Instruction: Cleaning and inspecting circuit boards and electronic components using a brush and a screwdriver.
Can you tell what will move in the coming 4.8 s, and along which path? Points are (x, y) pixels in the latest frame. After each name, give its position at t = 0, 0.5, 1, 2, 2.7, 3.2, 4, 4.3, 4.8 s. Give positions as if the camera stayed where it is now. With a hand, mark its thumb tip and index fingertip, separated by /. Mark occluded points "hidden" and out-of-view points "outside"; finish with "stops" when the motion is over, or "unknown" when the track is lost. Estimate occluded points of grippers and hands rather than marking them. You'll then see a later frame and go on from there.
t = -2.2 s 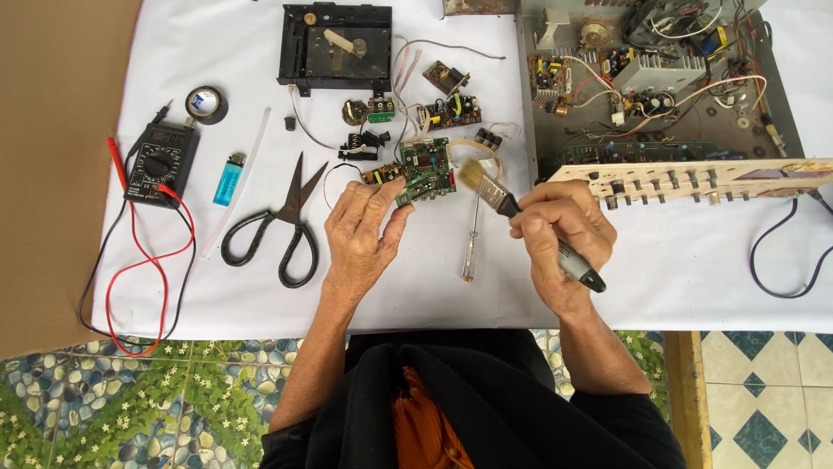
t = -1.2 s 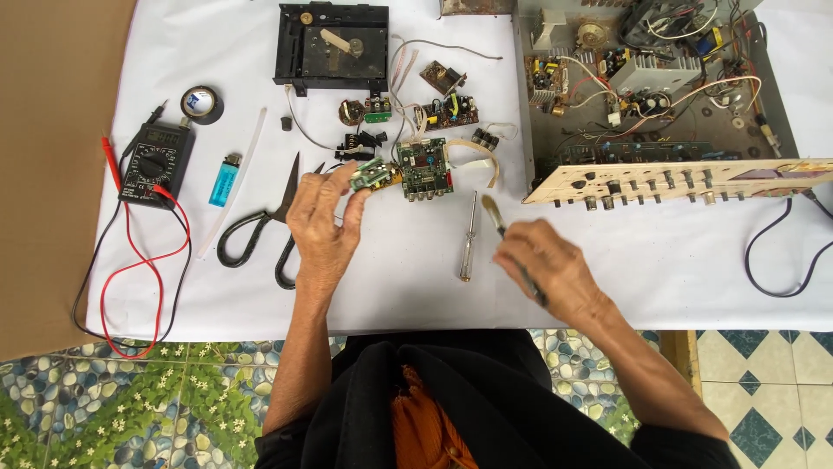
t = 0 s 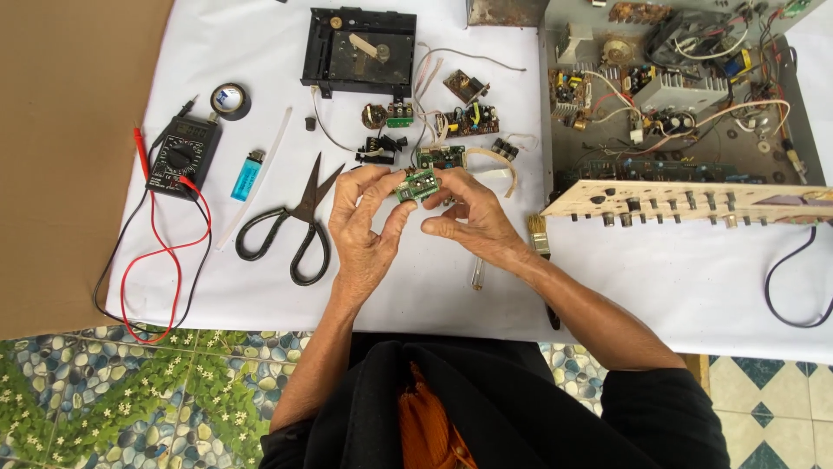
small green circuit board: (418, 185) (411, 184) (363, 173) (422, 195) (431, 204) (428, 201) (426, 194) stops
clear-handled screwdriver: (479, 267) (479, 267) (479, 267) (494, 248) (497, 210) (503, 225) (489, 201) (483, 200) (477, 210)
left hand: (415, 200)/(403, 174) (405, 199)/(393, 173) (363, 185)/(344, 165) (414, 206)/(410, 186) (423, 212)/(422, 194) (423, 210)/(419, 190) (422, 203)/(413, 181) stops
right hand: (422, 226)/(424, 181) (515, 149)/(511, 165) outside/(821, 257) (492, 258)/(481, 245) (486, 197)/(502, 182) (499, 208)/(510, 194) (484, 199)/(498, 185) (482, 198)/(493, 187) (468, 210)/(479, 195)

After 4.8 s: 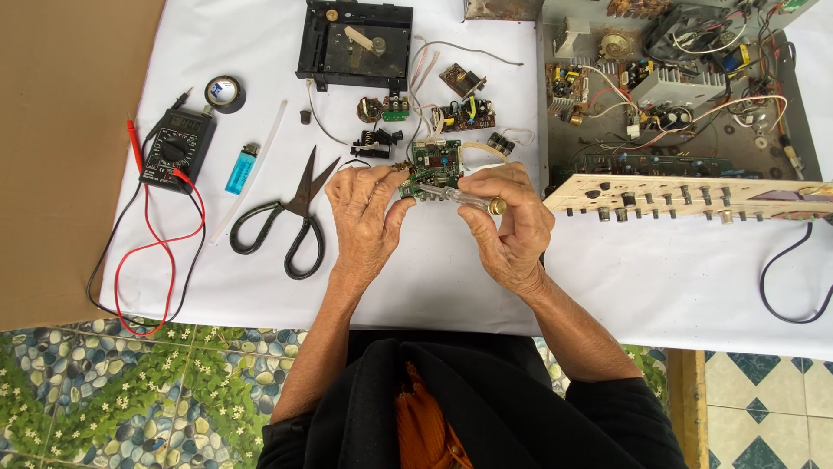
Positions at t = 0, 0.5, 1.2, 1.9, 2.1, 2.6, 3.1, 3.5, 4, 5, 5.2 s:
clear-handled screwdriver: (459, 197) (455, 200) (461, 201) (469, 201) (473, 200) (477, 202) (482, 203) (482, 201) (480, 205) (486, 205) (492, 204)
right hand: (461, 203)/(473, 188) (457, 205)/(469, 192) (464, 206)/(475, 192) (470, 203)/(482, 189) (474, 201)/(486, 187) (479, 202)/(491, 188) (481, 206)/(497, 191) (483, 202)/(498, 190) (482, 208)/(497, 195) (486, 208)/(501, 196) (491, 208)/(507, 194)

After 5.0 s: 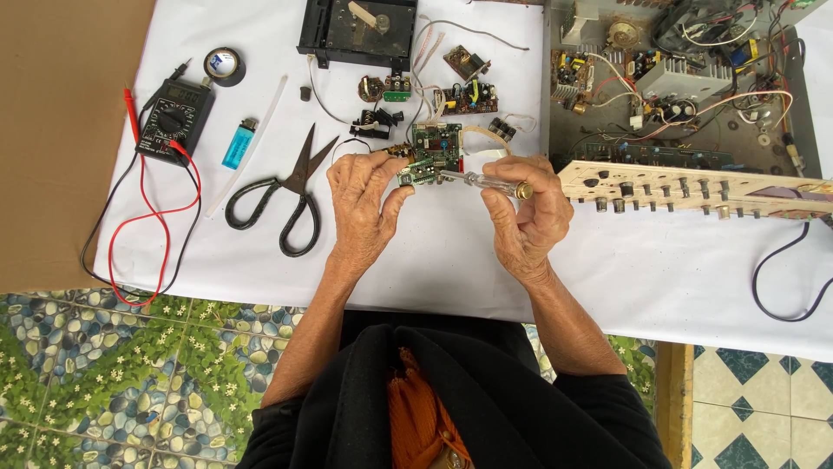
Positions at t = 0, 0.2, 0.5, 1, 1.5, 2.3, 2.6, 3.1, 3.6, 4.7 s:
small green circuit board: (416, 173) (416, 173) (417, 176) (390, 153) (338, 102) (352, 101) stops
clear-handled screwdriver: (484, 181) (490, 181) (469, 178) (516, 177) (481, 200) stops
left hand: (415, 184)/(407, 161) (415, 184)/(406, 161) (417, 184)/(410, 163) (387, 164)/(378, 145) (339, 114)/(325, 98) (346, 113)/(343, 95) (347, 113)/(343, 94) (343, 114)/(339, 100) (345, 117)/(339, 100) (445, 112)/(430, 122)
right hand: (484, 185)/(500, 173) (489, 185)/(506, 171) (472, 181)/(486, 168) (522, 178)/(536, 164) (475, 218)/(463, 214) (473, 225)/(459, 220) (478, 224)/(460, 219) (483, 223)/(462, 215) (486, 221)/(464, 216) (490, 218)/(469, 218)

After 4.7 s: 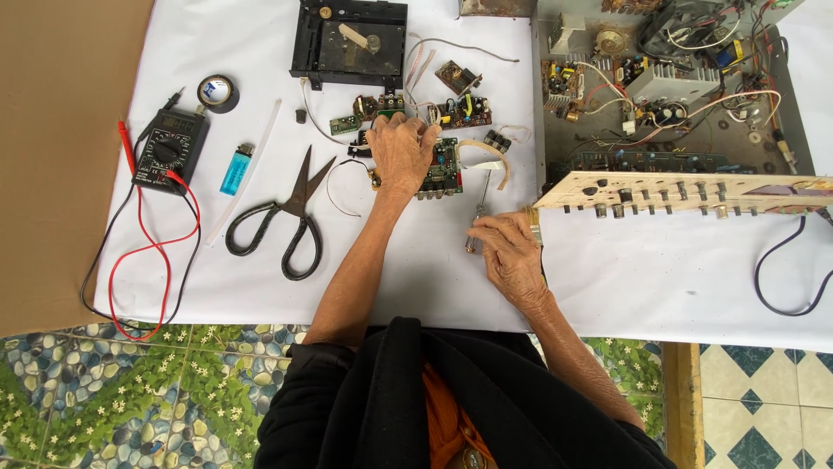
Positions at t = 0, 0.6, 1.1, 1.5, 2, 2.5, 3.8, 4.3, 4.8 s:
grey cable with white connector: (312, 120) (312, 120) (312, 120) (302, 91) (298, 104) (303, 95) (274, 116) (268, 118) (259, 113)
small black knob cap: (301, 116) (301, 116) (301, 116) (301, 116) (301, 116) (301, 116) (267, 113) (263, 111) (247, 113)
left hand: (437, 127)/(422, 139) (438, 135)/(425, 142) (379, 127)/(382, 124) (333, 129)/(344, 125) (363, 155)/(364, 143) (353, 145)/(349, 144) (283, 166)/(291, 167) (277, 160)/(284, 160) (283, 159)/(286, 157)
right hand: (488, 232)/(467, 234) (485, 214)/(461, 215) (480, 217)/(459, 217) (480, 219)/(459, 221) (479, 219)/(458, 222) (476, 219)/(458, 221) (471, 222)/(455, 227) stops

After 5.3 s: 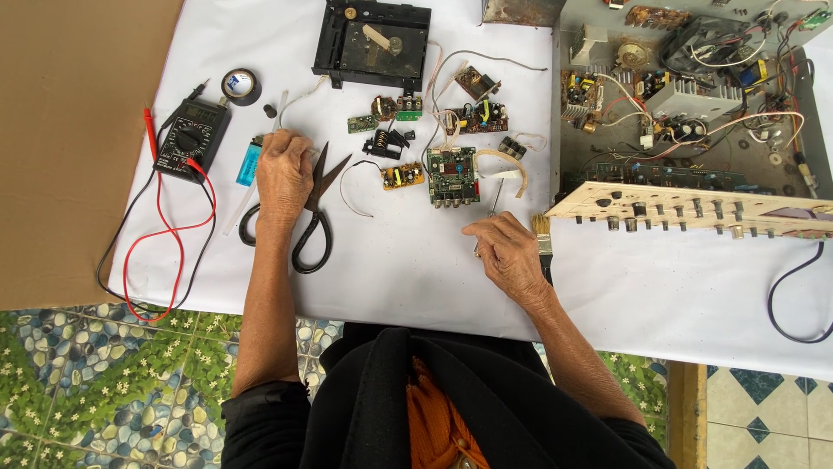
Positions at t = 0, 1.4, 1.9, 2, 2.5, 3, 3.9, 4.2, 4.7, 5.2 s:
grey cable with white connector: (286, 107) (310, 98) (317, 94) (317, 93) (322, 81) (329, 84) (332, 86) (330, 86) (323, 116) (323, 116)
pink-white ribbon cables: (433, 77) (433, 77) (433, 77) (433, 77) (433, 77) (433, 77) (433, 77) (447, 77) (441, 79) (437, 57)
left hand: (305, 153)/(309, 150) (319, 119)/(320, 123) (315, 114)/(318, 113) (315, 112)/(318, 109) (312, 91)/(319, 88) (326, 95)/(326, 90) (344, 117)/(346, 106) (346, 118)/(347, 105) (431, 133)/(430, 124) (438, 73)/(429, 69)
right hand: (480, 230)/(465, 234) (480, 229)/(466, 232) (482, 229)/(466, 234) (481, 230)/(466, 234) (489, 233)/(467, 231) (471, 120)/(459, 110) (442, 103)/(446, 106) (454, 94)/(451, 96) (451, 99)/(446, 99) (445, 107)/(438, 104)

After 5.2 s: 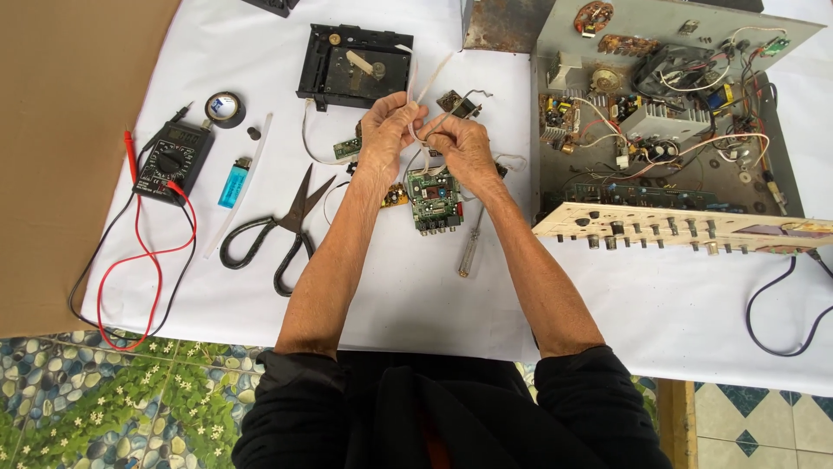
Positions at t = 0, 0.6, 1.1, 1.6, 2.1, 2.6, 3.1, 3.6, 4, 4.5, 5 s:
left hand: (418, 103)/(409, 98) (414, 110)/(415, 94) (420, 124)/(419, 91) (435, 211)/(434, 197) (422, 228)/(427, 220) (426, 229)/(428, 220) (426, 226)/(426, 220) (424, 224)/(426, 217) (422, 224)/(423, 215) (418, 228)/(418, 213) (291, 255)/(286, 240)
right hand: (426, 135)/(418, 132) (439, 137)/(436, 130) (469, 156)/(468, 154) (472, 182)/(478, 182) (471, 177)/(481, 187) (478, 188)/(480, 191) (462, 213)/(468, 192) (459, 205)/(465, 187) (458, 205)/(464, 187) (456, 193)/(465, 197) (495, 203)/(480, 213)

